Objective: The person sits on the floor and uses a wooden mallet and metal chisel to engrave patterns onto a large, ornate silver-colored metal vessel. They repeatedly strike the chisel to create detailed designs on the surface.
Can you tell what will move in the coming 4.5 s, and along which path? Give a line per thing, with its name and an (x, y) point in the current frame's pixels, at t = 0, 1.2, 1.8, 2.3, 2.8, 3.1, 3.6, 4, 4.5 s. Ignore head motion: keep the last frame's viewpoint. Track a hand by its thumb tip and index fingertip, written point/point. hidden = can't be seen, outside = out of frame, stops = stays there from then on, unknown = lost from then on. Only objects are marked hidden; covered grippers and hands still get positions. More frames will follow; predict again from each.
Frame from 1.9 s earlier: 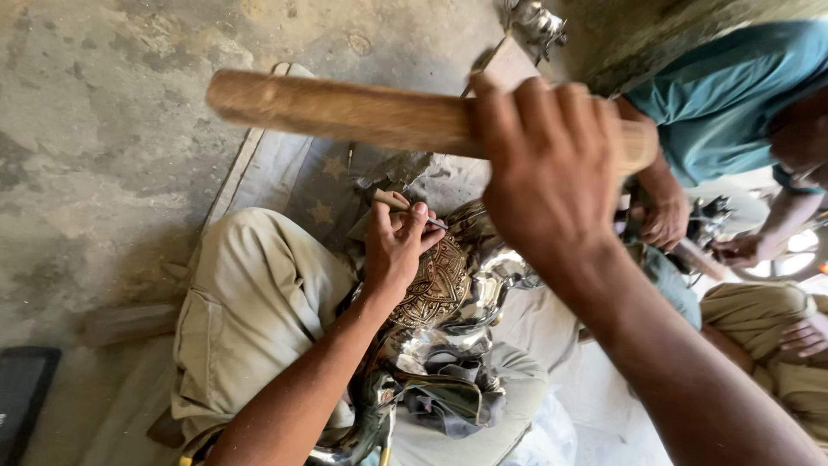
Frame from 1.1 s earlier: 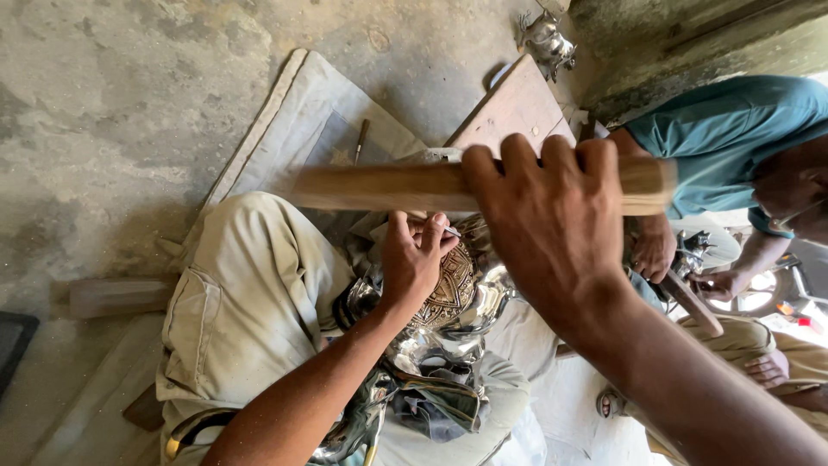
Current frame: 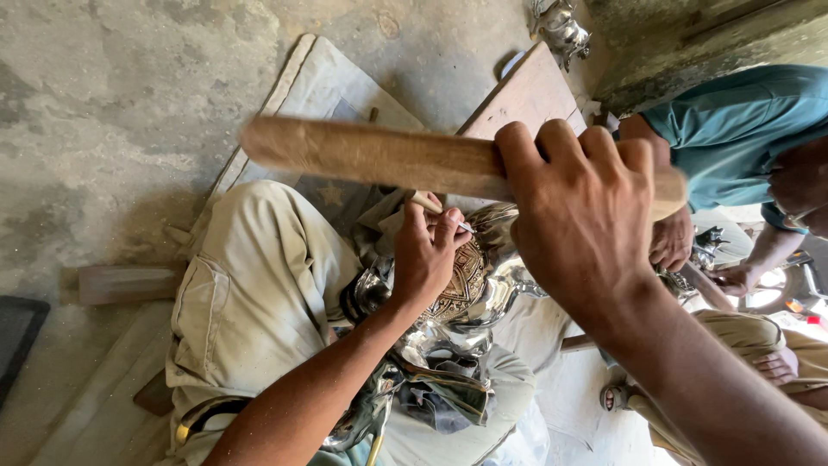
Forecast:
wooden mallet stick: (463, 166) (521, 175) (502, 164) (516, 162) (550, 181) (531, 178) (514, 170) (524, 180) (522, 176)
left hand: (455, 209)/(444, 209) (461, 215)/(448, 215) (459, 215)/(448, 213) (461, 214)/(450, 213) (464, 216)/(454, 214) (465, 219)/(454, 214) stops
right hand: (525, 170)/(529, 162) (520, 165)/(538, 167) (520, 150)/(545, 162) (547, 154)/(561, 167) (552, 174)/(574, 179) (547, 174)/(571, 181) (563, 173)/(572, 165) (571, 193)/(584, 185) (576, 189)/(583, 182)

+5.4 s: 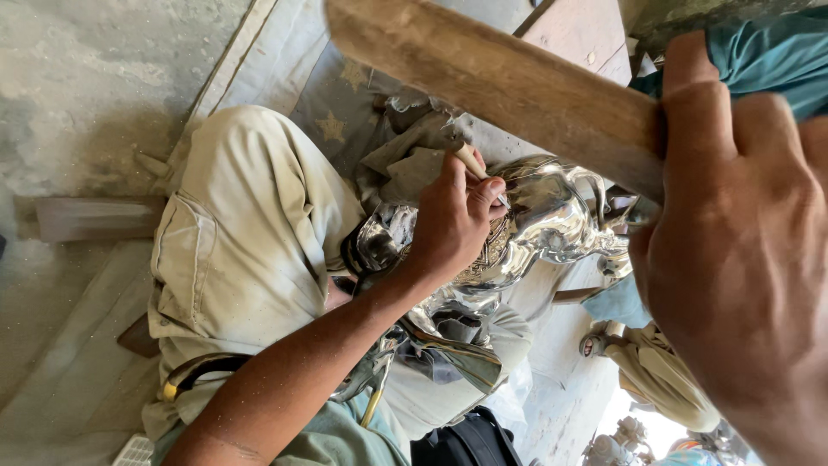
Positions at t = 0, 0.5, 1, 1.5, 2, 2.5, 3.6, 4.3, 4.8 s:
wooden mallet stick: (608, 127) (618, 150) (640, 181) (627, 183) (642, 201) (628, 210) (631, 227) (612, 210) (631, 223)
small metal chisel: (481, 173) (486, 175) (489, 182) (492, 188) hidden hidden hidden (490, 209) (497, 207)
left hand: (499, 178)/(486, 175) (503, 180)/(488, 177) (504, 183)/(490, 181) (505, 189)/(491, 188) (508, 196)/(496, 189) (504, 203)/(496, 191) (506, 213)/(494, 207) (508, 213)/(496, 206) (511, 214)/(501, 206)
right hand: (681, 157)/(693, 57) (679, 204)/(690, 142) (689, 214)/(699, 179) (697, 220)/(691, 184) (708, 245)/(706, 185) (696, 229)/(691, 195) (680, 222)/(686, 231) (676, 231)/(688, 218) (686, 235)/(694, 233)

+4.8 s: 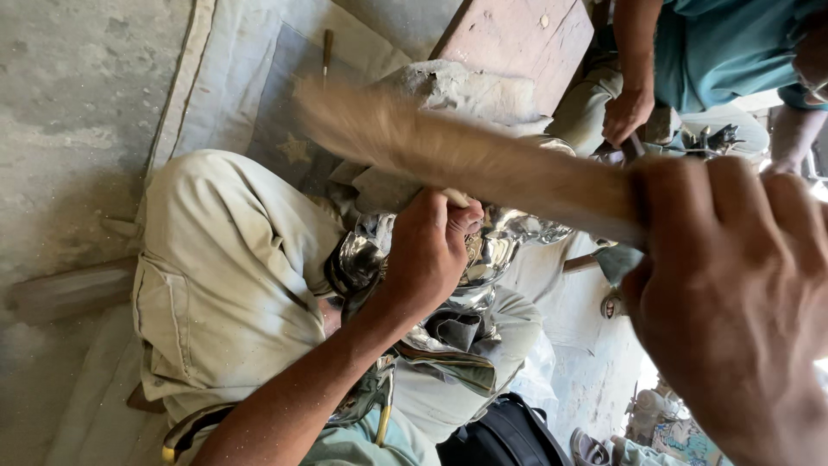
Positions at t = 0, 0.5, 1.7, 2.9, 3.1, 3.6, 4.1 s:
wooden mallet stick: (595, 194) (595, 187) (598, 213) (575, 232) (564, 222) (514, 346) (492, 399)
small metal chisel: (459, 201) (463, 201) (475, 217) (477, 233) (478, 232) (339, 183) (169, 268)
left hand: (475, 205)/(464, 198) (479, 208)/(467, 197) (488, 221)/(476, 209) (482, 236)/(476, 224) (482, 240)/(476, 231) (371, 190)/(350, 177) (206, 273)/(180, 270)
right hand: (654, 197)/(661, 194) (663, 218)/(668, 175) (659, 248)/(663, 215) (636, 278)/(636, 239) (623, 283)/(631, 248) (612, 335)/(639, 321) (472, 399)/(489, 401)

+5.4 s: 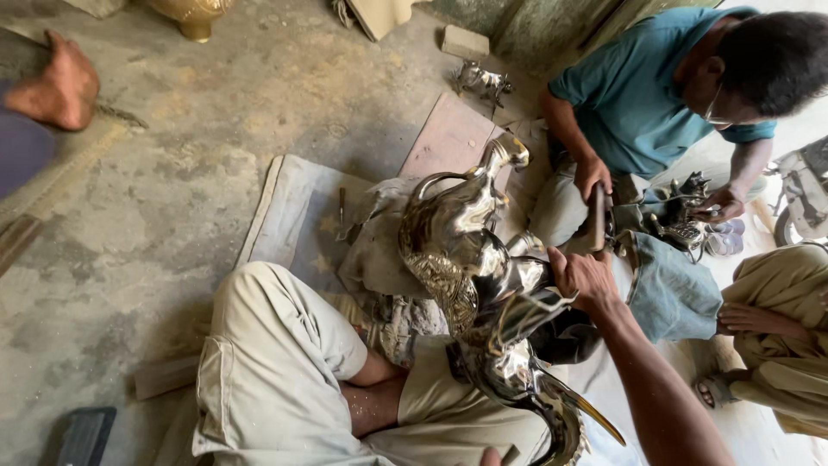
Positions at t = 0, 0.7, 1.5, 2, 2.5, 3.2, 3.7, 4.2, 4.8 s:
small metal chisel: (508, 456) (557, 424) (608, 391) (630, 330) (593, 293) (573, 419) (499, 303) stops
silver metal elephant statue: (476, 278) (467, 310) (467, 330) (475, 320) (455, 323) (465, 328) (472, 316) (473, 311) (478, 311)
dark grey rag: (564, 339) (571, 330) (533, 296) hidden hidden hidden hidden hidden hidden
left hand: outside/(472, 435) (464, 441)/(478, 437) (467, 211)/(444, 219) (426, 223)/(416, 242) (385, 266)/(379, 281) (408, 250)/(397, 273) (416, 242)/(413, 270) stops
right hand: (551, 249)/(566, 284) (609, 328)/(608, 319) (602, 376)/(588, 367) (613, 319)/(594, 321) (577, 287)/(556, 294) (555, 370)/(550, 361) (470, 287)/(478, 289) (474, 292)/(480, 284) (478, 292)/(478, 289)

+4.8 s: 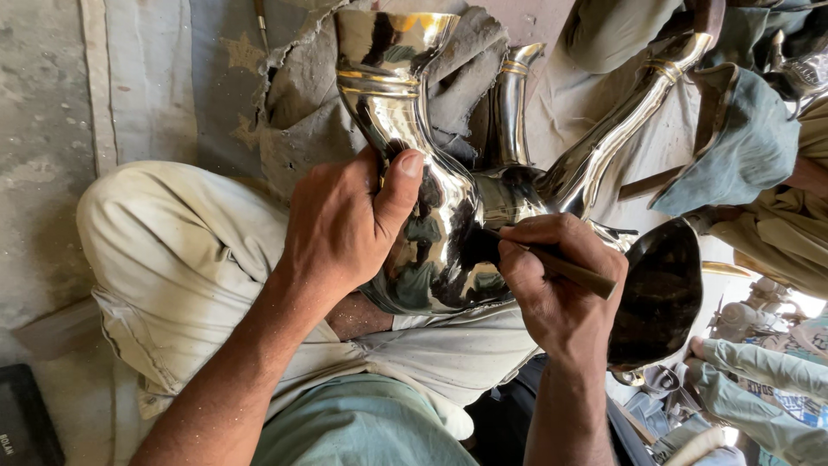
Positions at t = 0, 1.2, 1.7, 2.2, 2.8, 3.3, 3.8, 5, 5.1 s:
small metal chisel: (554, 263) (519, 352) (512, 357) (531, 275) (530, 285) (524, 306) (511, 321) stops
left hand: (411, 159)/(401, 183) (410, 165)/(388, 206) (402, 165)/(375, 205) (395, 155)/(371, 190) (401, 158)/(376, 195) (402, 162)/(370, 215) (405, 159)/(382, 203) (408, 156)/(383, 196) (405, 157)/(383, 194)
right hand: (514, 245)/(512, 231) (495, 312)/(494, 308) (487, 313)/(484, 318) (504, 252)/(507, 246) (506, 260)/(507, 258) (493, 280)/(498, 279) (483, 299)/(482, 297) (476, 305)/(480, 302) (477, 308)/(481, 304)

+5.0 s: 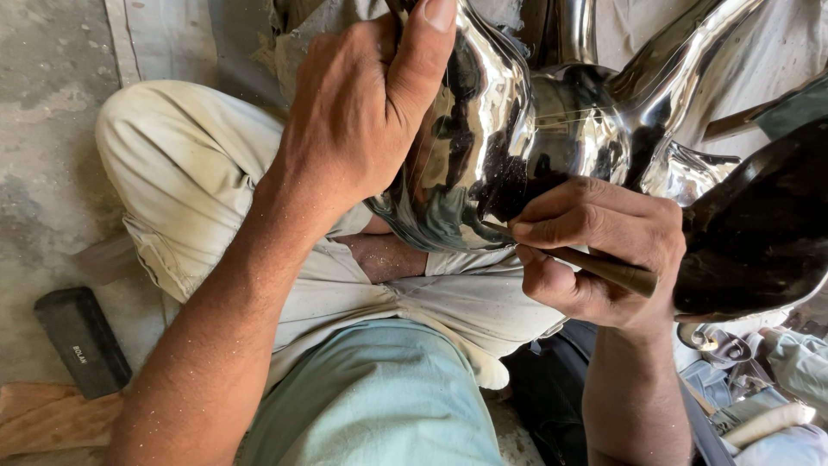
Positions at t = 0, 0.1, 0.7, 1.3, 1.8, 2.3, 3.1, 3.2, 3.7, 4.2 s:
small metal chisel: (573, 256) (575, 258) (620, 208) (623, 184) (629, 186) (606, 198) (588, 233) (587, 239) (572, 261) (565, 271)
left hand: (439, 23)/(411, 99) (435, 25)/(412, 96) (435, 13)/(410, 104) (438, 7)/(422, 100) (435, 13)/(420, 104) (435, 17)/(404, 104) (435, 19)/(403, 103) (435, 20)/(401, 107) (437, 11)/(410, 103) (434, 26)/(404, 98)
right hand: (523, 236)/(528, 232) (524, 240)/(529, 235) (591, 182)/(588, 179) (585, 164)/(579, 156) (593, 163)/(588, 161) (577, 166)/(576, 166) (550, 204)/(560, 203) (547, 206)/(557, 207) (532, 226)/(539, 226) (523, 236)/(530, 239)

